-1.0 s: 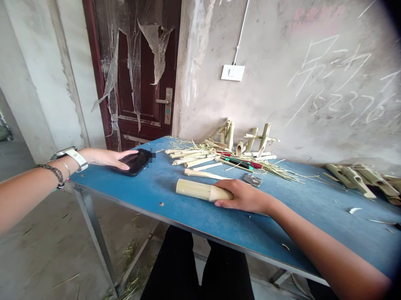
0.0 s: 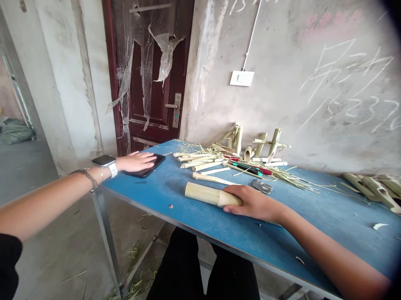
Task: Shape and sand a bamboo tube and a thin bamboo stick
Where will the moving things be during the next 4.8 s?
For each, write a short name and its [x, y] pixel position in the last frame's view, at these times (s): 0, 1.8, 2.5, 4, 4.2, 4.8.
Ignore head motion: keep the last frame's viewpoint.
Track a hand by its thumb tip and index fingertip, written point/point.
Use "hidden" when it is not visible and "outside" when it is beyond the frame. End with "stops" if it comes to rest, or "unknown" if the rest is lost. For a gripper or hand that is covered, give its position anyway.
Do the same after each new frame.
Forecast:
left hand: [153, 165]/[156, 158] [157, 154]/[154, 152] [142, 151]/[140, 163] [137, 153]/[142, 158] [138, 153]/[143, 159] [142, 159]/[149, 161]

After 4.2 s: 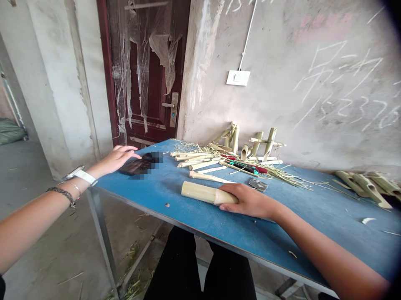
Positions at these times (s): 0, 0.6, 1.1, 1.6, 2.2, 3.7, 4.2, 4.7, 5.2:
left hand: [134, 153]/[139, 158] [139, 158]/[145, 161] [137, 157]/[145, 153] [134, 153]/[141, 157] [141, 169]/[145, 152] [130, 149]/[138, 155] [133, 153]/[135, 165] [132, 152]/[137, 162] [134, 154]/[139, 157]

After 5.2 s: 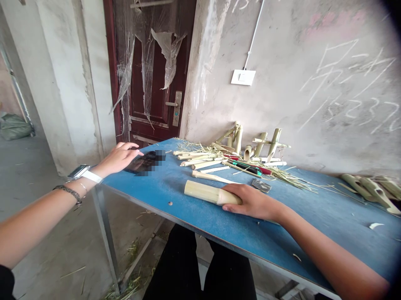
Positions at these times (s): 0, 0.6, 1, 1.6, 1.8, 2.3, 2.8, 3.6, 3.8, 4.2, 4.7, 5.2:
left hand: [138, 152]/[143, 155] [141, 156]/[147, 158] [143, 158]/[150, 159] [140, 156]/[148, 152] [137, 150]/[144, 150] [135, 148]/[140, 155] [133, 146]/[136, 156] [133, 147]/[136, 155] [133, 146]/[136, 154] [142, 164]/[138, 149] [150, 167]/[137, 145] [145, 169]/[131, 142]

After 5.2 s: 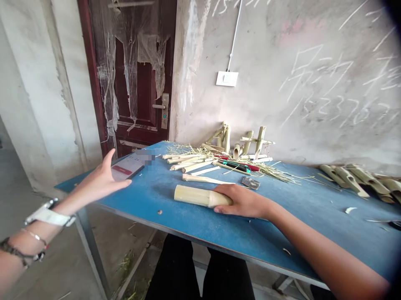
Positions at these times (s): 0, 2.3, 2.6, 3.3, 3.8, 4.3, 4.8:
thick pale bamboo tube: [216, 200] [213, 203] [216, 200] [216, 200] [218, 198] [220, 192] [226, 193]
left hand: [131, 177]/[113, 149] [154, 155]/[155, 145] unknown

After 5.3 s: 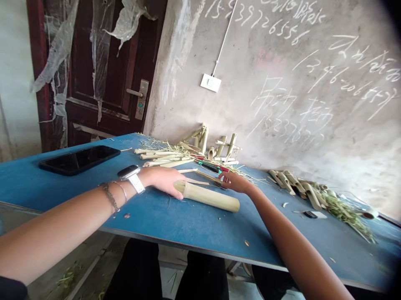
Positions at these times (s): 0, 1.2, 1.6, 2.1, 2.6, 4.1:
thin bamboo stick: [211, 178] [211, 177] [203, 171] [199, 177] [202, 178] [204, 166]
left hand: [182, 199]/[185, 189] [189, 193]/[189, 181] [190, 172]/[193, 155] [193, 179]/[192, 176] [190, 177]/[191, 174] [189, 161]/[188, 162]
right hand: [223, 184]/[219, 180] [220, 182]/[218, 185] [218, 178]/[212, 178] [215, 179]/[212, 183] [218, 179]/[212, 182] [226, 167]/[221, 169]

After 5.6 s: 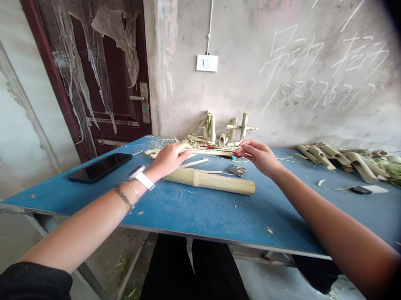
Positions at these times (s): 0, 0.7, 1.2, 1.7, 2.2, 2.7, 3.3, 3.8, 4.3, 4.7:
thin bamboo stick: [212, 152] [210, 158] [209, 159] [208, 159] [209, 158] [208, 157] [208, 157] [210, 158] [211, 160] [212, 163]
left hand: [192, 151]/[192, 154] [197, 158]/[198, 157] [197, 159]/[197, 157] [197, 158]/[196, 156] [195, 156]/[199, 156] [195, 158]/[201, 154] [196, 158]/[202, 154] [195, 158]/[200, 153] [197, 160]/[202, 156] [198, 161]/[203, 157]
right hand: [243, 145]/[240, 147] [226, 158]/[224, 161] [223, 162]/[221, 163] [221, 163]/[220, 165] [223, 162]/[221, 164] [222, 159]/[217, 161] [225, 157]/[220, 160] [229, 157]/[226, 159] stops

